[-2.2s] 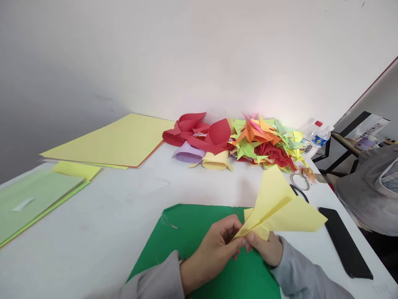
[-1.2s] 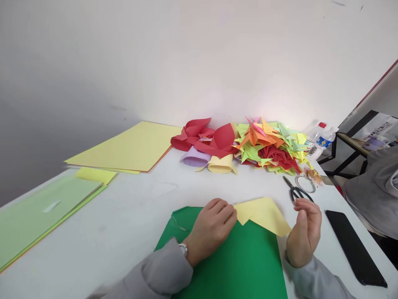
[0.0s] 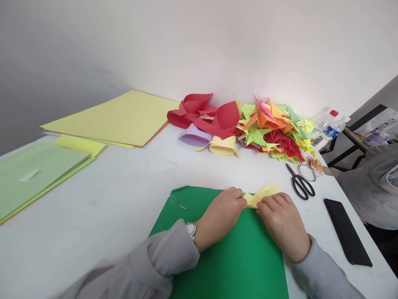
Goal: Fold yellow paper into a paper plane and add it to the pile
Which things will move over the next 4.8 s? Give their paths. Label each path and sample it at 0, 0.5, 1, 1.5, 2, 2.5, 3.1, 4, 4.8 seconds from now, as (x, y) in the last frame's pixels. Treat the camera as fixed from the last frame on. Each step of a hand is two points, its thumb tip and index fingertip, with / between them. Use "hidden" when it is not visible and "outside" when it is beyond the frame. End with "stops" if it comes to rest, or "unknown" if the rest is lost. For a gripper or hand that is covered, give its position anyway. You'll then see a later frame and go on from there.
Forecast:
folded yellow paper plane: (259, 196) (251, 198) (252, 201) (251, 199) (252, 201) (253, 200) (255, 199) (252, 203) (252, 203)
left hand: (243, 203)/(240, 215) (246, 204)/(244, 212) (242, 206)/(239, 216) (242, 200)/(242, 207) (239, 201)/(240, 208) (235, 199)/(239, 209) (234, 200)/(239, 209) (233, 201)/(233, 210) (228, 198)/(227, 205)
right hand: (258, 207)/(255, 210) (255, 206)/(252, 206) (261, 206)/(257, 205) (252, 201)/(257, 205) (246, 212)/(255, 201) (252, 207)/(255, 198) (264, 204)/(256, 195) (245, 205)/(247, 203) (242, 209)/(249, 199)

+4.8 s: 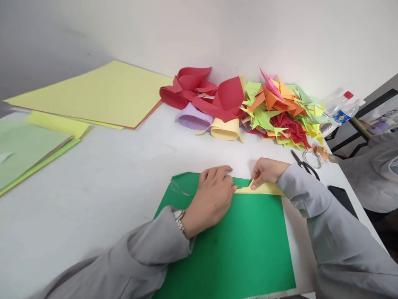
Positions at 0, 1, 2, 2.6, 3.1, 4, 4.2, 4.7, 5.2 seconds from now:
folded yellow paper plane: (257, 189) (259, 197) stops
left hand: (233, 185)/(231, 191) (263, 229)/(255, 202) (255, 238)/(254, 204) (250, 233)/(253, 203) (250, 233)/(253, 203) (254, 239)/(254, 206) (254, 240)/(251, 206) (251, 236)/(250, 204) (256, 239)/(251, 203)
right hand: (248, 195)/(254, 186) (251, 195)/(262, 193) stops

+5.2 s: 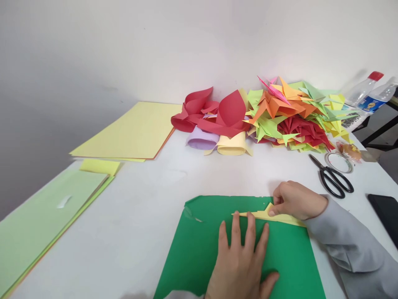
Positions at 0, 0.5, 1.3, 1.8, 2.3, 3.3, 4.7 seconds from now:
folded yellow paper plane: (275, 218) (275, 217) (274, 217) (276, 217) (277, 214) (294, 224) (282, 221)
left hand: (278, 271)/(268, 225) (273, 268)/(267, 225) (271, 270)/(263, 223) (278, 261)/(271, 222) (278, 256)/(271, 221) (269, 219)/(262, 226) (276, 218)/(268, 220)
right hand: (270, 215)/(281, 214) (270, 215)/(280, 213) (269, 215)/(278, 212) (269, 215)/(276, 210) (278, 207)/(276, 204) (281, 215)/(291, 216) (283, 227)/(280, 216)

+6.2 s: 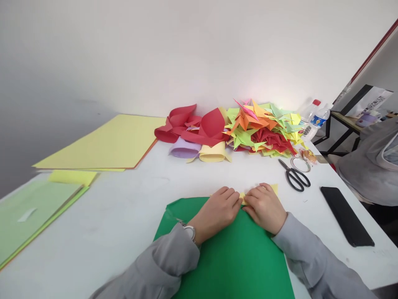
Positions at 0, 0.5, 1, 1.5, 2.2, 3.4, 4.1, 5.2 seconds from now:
folded yellow paper plane: (256, 189) (260, 185) (262, 188) (267, 185) (266, 186) (265, 184) stops
left hand: (241, 202)/(238, 205) (240, 198)/(237, 202) (240, 201)/(236, 207) (237, 203)/(240, 200) (234, 200)/(235, 201) (230, 198)/(229, 199) (227, 197)/(229, 198) (225, 197)/(227, 199)
right hand: (244, 206)/(247, 205) (246, 197)/(243, 198) (246, 199)/(244, 201) (246, 198)/(244, 192) (250, 198)/(245, 197) (254, 193)/(248, 191) stops

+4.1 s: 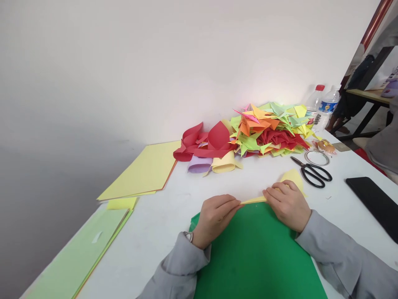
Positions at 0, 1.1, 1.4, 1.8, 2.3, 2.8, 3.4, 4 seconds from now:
folded yellow paper plane: (277, 184) (278, 183) (278, 183) (276, 188) (274, 189) (263, 198) (261, 203) (261, 205)
left hand: (240, 205)/(242, 205) (239, 204)/(241, 207) (238, 203)/(240, 206) (254, 210)/(256, 208) (252, 213)/(252, 216) (246, 210)/(253, 207) (251, 209)/(255, 205) (250, 210)/(258, 205)
right hand: (269, 195)/(262, 194) (269, 195)/(263, 194) (269, 195)/(263, 192) (261, 205)/(255, 202) (261, 207)/(255, 204) (259, 203)/(257, 199) stops

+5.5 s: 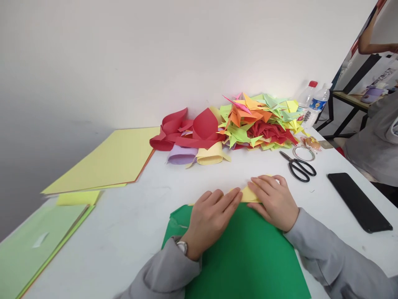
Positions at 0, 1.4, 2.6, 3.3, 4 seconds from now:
folded yellow paper plane: (249, 195) (247, 179) (225, 199) (229, 223) (229, 227)
left hand: (233, 201)/(242, 195) (222, 193)/(232, 186) (211, 201)/(230, 179) (226, 211)/(235, 206) (234, 218)/(237, 213)
right hand: (247, 202)/(247, 186) (256, 188)/(269, 167) (245, 206)/(248, 217) (249, 212)/(257, 223) (249, 216)/(252, 224)

